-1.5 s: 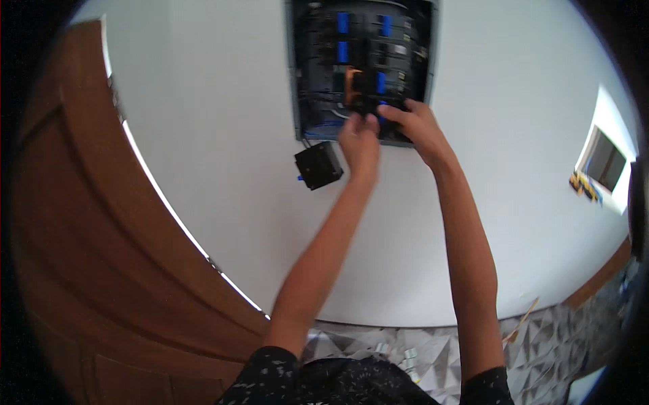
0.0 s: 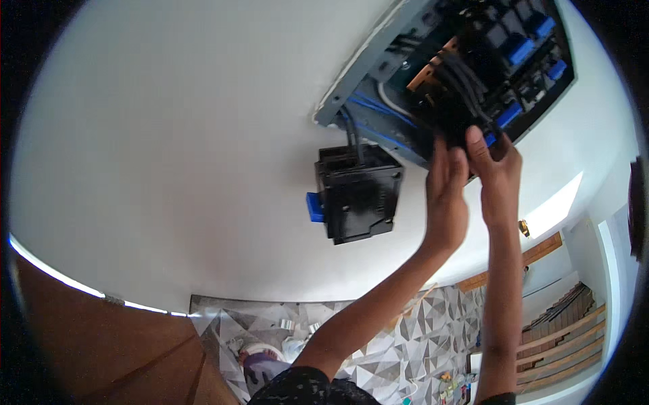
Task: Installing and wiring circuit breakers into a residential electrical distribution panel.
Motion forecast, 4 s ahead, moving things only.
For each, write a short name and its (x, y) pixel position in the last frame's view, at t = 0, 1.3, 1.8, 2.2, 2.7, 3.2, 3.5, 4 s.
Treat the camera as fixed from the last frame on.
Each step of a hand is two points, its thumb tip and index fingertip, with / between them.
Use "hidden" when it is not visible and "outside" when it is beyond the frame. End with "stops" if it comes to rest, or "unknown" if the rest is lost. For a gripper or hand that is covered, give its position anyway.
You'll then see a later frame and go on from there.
black circuit breaker with blue toggle: (469, 128) (474, 141) (464, 135) (457, 136) (460, 139) (462, 134) (460, 128) (476, 148)
left hand: (452, 151)/(444, 123) (452, 155)/(409, 114) (456, 129)/(421, 101) (450, 127)/(412, 101) (451, 130)/(414, 103) (412, 132)/(428, 117) (399, 159)/(435, 135) (413, 275)/(412, 228)
right hand: (470, 131)/(470, 129) (549, 242)/(516, 238) (533, 173)/(503, 165) (532, 176)/(498, 179) (510, 180)/(490, 169) (544, 212)/(507, 221) (538, 187)/(496, 189) (562, 245)/(520, 229)

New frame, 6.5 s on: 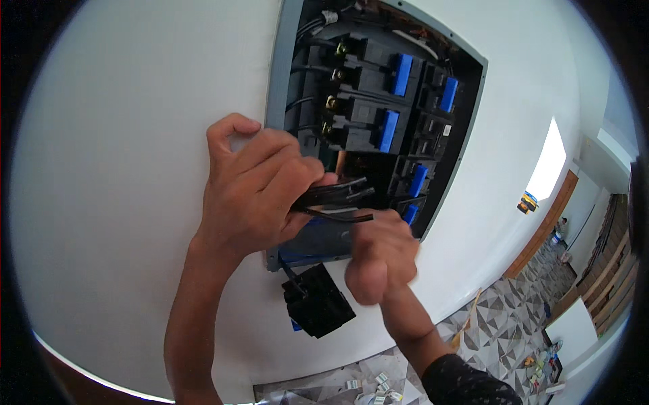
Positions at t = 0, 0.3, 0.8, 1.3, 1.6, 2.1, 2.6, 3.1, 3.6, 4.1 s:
black circuit breaker with blue toggle: (405, 213) (405, 213) (405, 213) (405, 213) (405, 213) (394, 200) (394, 200) (387, 212) (456, 264) (394, 225)
bundle of black wires: (330, 197) (312, 199) (334, 196) (343, 196) (343, 189) (344, 176) (343, 174) (321, 195) (325, 205) (325, 205)
left hand: (323, 180)/(311, 178) (307, 185)/(293, 185) (309, 183)/(295, 181) (330, 185)/(319, 179) (325, 182)/(318, 171) (323, 178)/(322, 159) (321, 179)/(320, 158) (307, 196)/(317, 172) (453, 319)/(414, 281) (405, 260)/(356, 220)
right hand: (378, 245)/(376, 253) (388, 310)/(389, 311) (381, 278)/(380, 293) (389, 260)/(388, 273) (431, 235)/(441, 236) (379, 211)/(407, 184) (366, 208)/(404, 186) (373, 228)/(400, 191) (458, 288)/(455, 228) (385, 244)/(406, 193)

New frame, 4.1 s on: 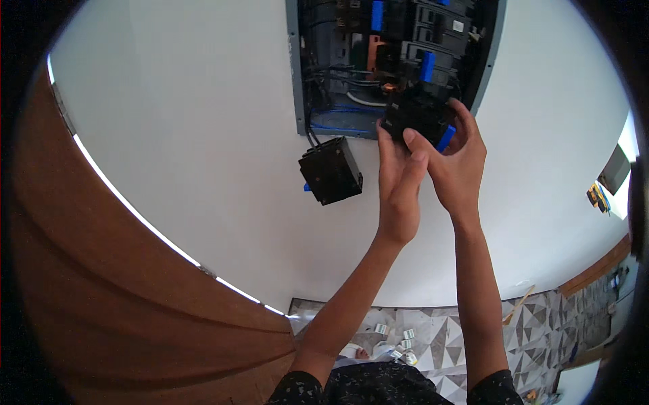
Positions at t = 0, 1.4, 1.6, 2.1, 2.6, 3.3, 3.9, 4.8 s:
black circuit breaker with blue toggle: (420, 120) (438, 96) (436, 94) (422, 116) (391, 114) (389, 110) (398, 111) (448, 109)
left hand: (416, 148)/(389, 113) (405, 102)/(409, 90) (404, 99)/(408, 88) (393, 107)/(392, 99) (380, 101)/(389, 88) (381, 102)/(392, 91) (388, 101)/(403, 92) (412, 118)/(427, 106)
right hand: (406, 134)/(448, 102) (420, 100)/(444, 90) (419, 100)/(445, 87) (427, 133)/(452, 114) (425, 135)/(431, 130) (423, 142)/(427, 141) (431, 141)/(443, 138) (428, 98)/(443, 102)

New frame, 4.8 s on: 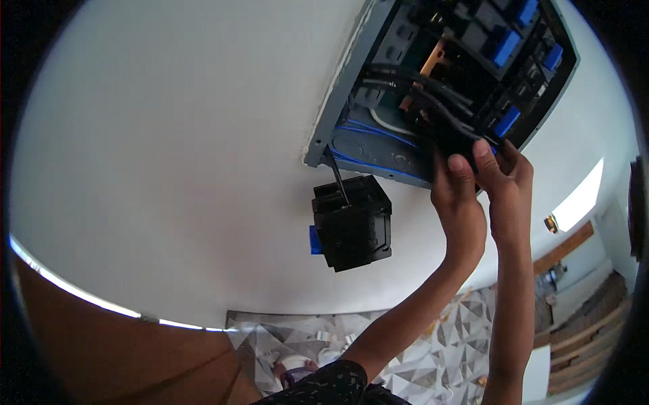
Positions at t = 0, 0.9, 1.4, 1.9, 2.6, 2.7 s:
black circuit breaker with blue toggle: (464, 142) (465, 132) (463, 132) (461, 131) (387, 132) (376, 127)
left hand: (449, 154)/(450, 136) (461, 154)/(460, 129) (455, 147)/(446, 127) (453, 152)/(436, 131) (377, 122)/(383, 111) (370, 118)/(371, 108)
right hand: (474, 137)/(473, 139) (474, 136)/(475, 136) (466, 132)/(467, 134) (463, 138)/(471, 139) (545, 216)/(553, 206) (559, 229)/(569, 225)

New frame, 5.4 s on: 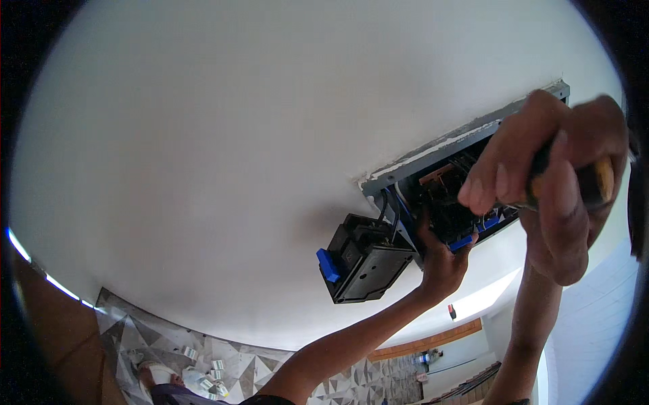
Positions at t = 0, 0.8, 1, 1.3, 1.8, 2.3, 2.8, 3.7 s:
black and orange screwdriver: (532, 190) (524, 203) (510, 211) (531, 207) (517, 201) (518, 177) (533, 179) (566, 228)
left hand: (468, 249)/(439, 216) (474, 239)/(433, 208) (469, 238)/(427, 208) (475, 238)/(427, 206) (474, 239)/(427, 209) (479, 236)/(426, 208) (464, 247)/(425, 210) (453, 220)/(413, 193)
right hand: (554, 186)/(549, 154) (614, 196)/(596, 219) (608, 218)/(581, 248) (622, 213)/(601, 233) (621, 215)/(595, 222) (619, 194)/(599, 185) (606, 204)/(596, 182) (601, 172)/(586, 158)

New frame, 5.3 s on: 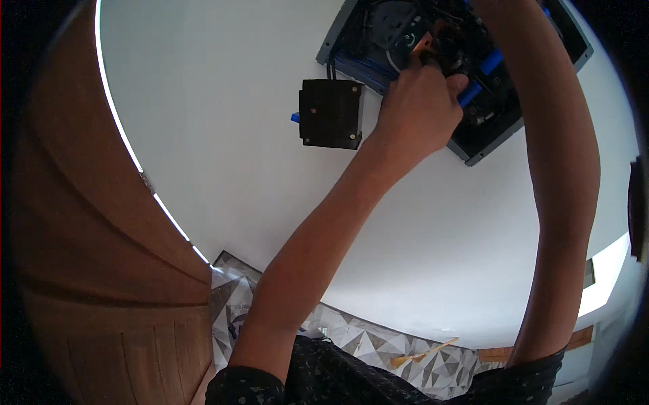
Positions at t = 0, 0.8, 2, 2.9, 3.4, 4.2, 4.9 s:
black circuit breaker with blue toggle: (462, 89) (461, 94) (473, 95) (461, 91) (474, 94) (460, 97) (468, 105)
black and orange screwdriver: hidden hidden (482, 166) (478, 176) (475, 173) (465, 176) (485, 178)
left hand: (455, 80)/(438, 93) (459, 87)/(437, 73) (455, 99)/(481, 111) (478, 137)/(432, 64) (470, 110)/(447, 65) (449, 129)/(442, 103) (449, 73)/(486, 98)

